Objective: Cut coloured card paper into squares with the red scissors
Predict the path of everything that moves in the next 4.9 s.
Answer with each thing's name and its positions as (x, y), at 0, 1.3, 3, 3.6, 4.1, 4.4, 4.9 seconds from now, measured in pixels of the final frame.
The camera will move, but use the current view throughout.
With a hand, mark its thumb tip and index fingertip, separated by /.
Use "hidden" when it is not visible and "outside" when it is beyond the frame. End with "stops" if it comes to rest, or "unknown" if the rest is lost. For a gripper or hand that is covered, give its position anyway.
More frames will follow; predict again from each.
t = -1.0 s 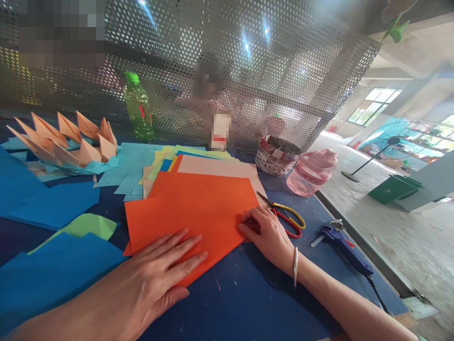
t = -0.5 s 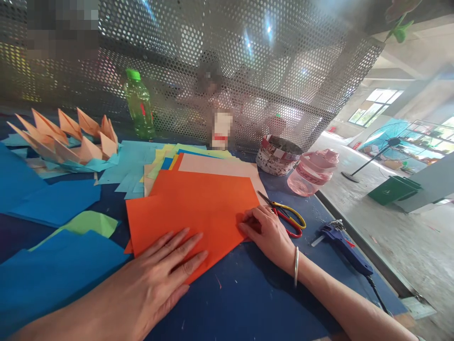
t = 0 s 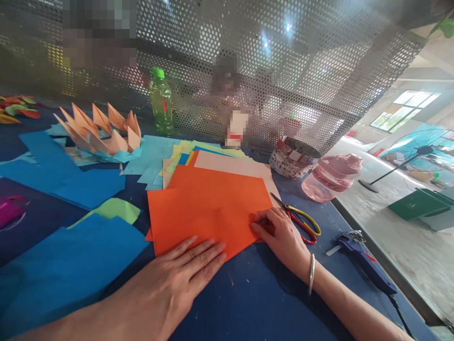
red and yellow handled scissors: (295, 218) (295, 218) (295, 218) (295, 218) (297, 209) (296, 214) (301, 209)
left hand: (184, 284)/(228, 262) (217, 319)/(232, 264) unknown
right hand: (255, 224)/(257, 225) (255, 223)/(258, 224) (260, 225)/(270, 201) (263, 225)/(268, 202) (293, 210)/(287, 203) (300, 224)/(297, 214) (303, 219)/(300, 204)

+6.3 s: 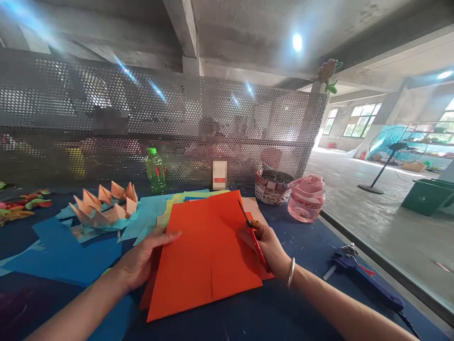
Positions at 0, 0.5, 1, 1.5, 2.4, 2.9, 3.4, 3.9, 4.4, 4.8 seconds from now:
red and yellow handled scissors: (253, 234) (253, 236) (258, 236) (253, 240) (239, 267) (238, 271) (240, 270) (242, 270) (242, 269) (245, 264)
large orange card sheet: (206, 254) (201, 244) (206, 219) (201, 220) (169, 212) (172, 211) (177, 210) stops
left hand: (183, 232)/(188, 225) (193, 241)/(194, 233) (177, 231)/(187, 227) (204, 253)/(210, 248) (185, 240)/(188, 232) (186, 240)/(190, 233) (193, 245)/(195, 238) (201, 247)/(198, 244) (199, 246)/(196, 243) (198, 244)/(197, 243)
right hand: (236, 235)/(243, 233) (236, 238)/(241, 237) (241, 227)/(248, 233) (235, 236)/(242, 239) (237, 254)/(224, 282) (236, 259)/(221, 296) (235, 260)/(229, 297) (240, 264)/(220, 283) (242, 263)/(220, 282) (243, 254)/(222, 275)

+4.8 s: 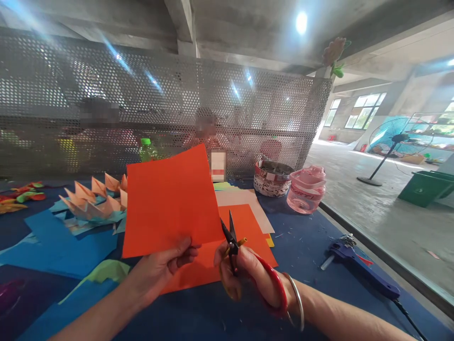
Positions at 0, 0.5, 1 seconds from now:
large orange card sheet: (172, 204) (176, 206) (180, 209)
right hand: (239, 247)/(217, 268) (240, 249)/(236, 288) (245, 245)/(233, 280)

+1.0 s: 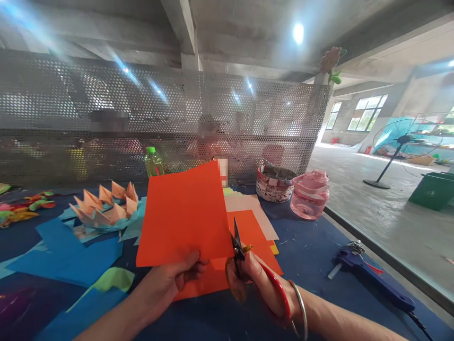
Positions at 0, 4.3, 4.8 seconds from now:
red and yellow handled scissors: (245, 263) hidden (247, 246)

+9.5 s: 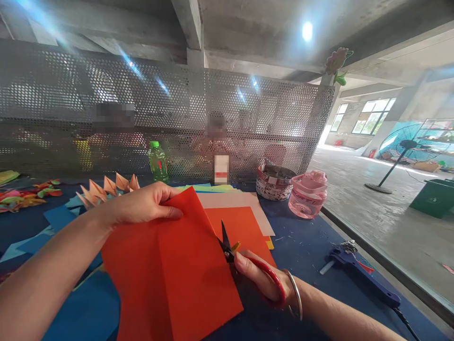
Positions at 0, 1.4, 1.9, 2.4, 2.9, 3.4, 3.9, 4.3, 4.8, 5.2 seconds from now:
red and yellow handled scissors: (238, 261) hidden hidden (241, 256) (241, 257) (241, 257) (241, 258) (240, 256) (262, 224) (270, 221)
large orange card sheet: (170, 270) (173, 275) (175, 276) (173, 278) (175, 282) (182, 284) (184, 288) (177, 284) (177, 284) (171, 274)
left hand: (189, 217)/(194, 217) (197, 229)/(198, 232) (201, 233)/(203, 236) (201, 238)/(205, 241) (202, 249)/(214, 251) (203, 252)/(216, 255) (205, 261)/(212, 264) (208, 261)/(213, 263) (202, 244)/(205, 246) (197, 228)/(196, 229)

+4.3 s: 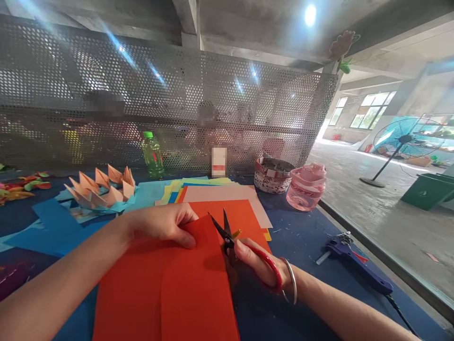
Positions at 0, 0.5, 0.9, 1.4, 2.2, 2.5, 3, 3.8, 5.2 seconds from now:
red and yellow handled scissors: (238, 249) (260, 217) (268, 213) (275, 217) stops
large orange card sheet: (167, 284) (169, 281) (165, 269) (177, 269) (164, 217) stops
small orange card piece: hidden hidden hidden (232, 247) (228, 227) (224, 227) (216, 220) (228, 210) (223, 216)
left hand: (204, 254)/(210, 256) (199, 237)/(202, 239) (194, 221)/(193, 222) (193, 228)/(196, 226) (206, 197)/(210, 200) (225, 225)/(221, 224) (216, 216)/(212, 215) (211, 200)/(219, 215) (221, 214)/(197, 212)
right hand: (235, 242)/(232, 269) (247, 208)/(252, 224) (267, 212)/(268, 211) (233, 233)/(245, 239) (236, 219)/(240, 224) (236, 218)/(239, 225) (241, 228)/(237, 209) (238, 218)/(249, 225) (233, 225)/(237, 225)

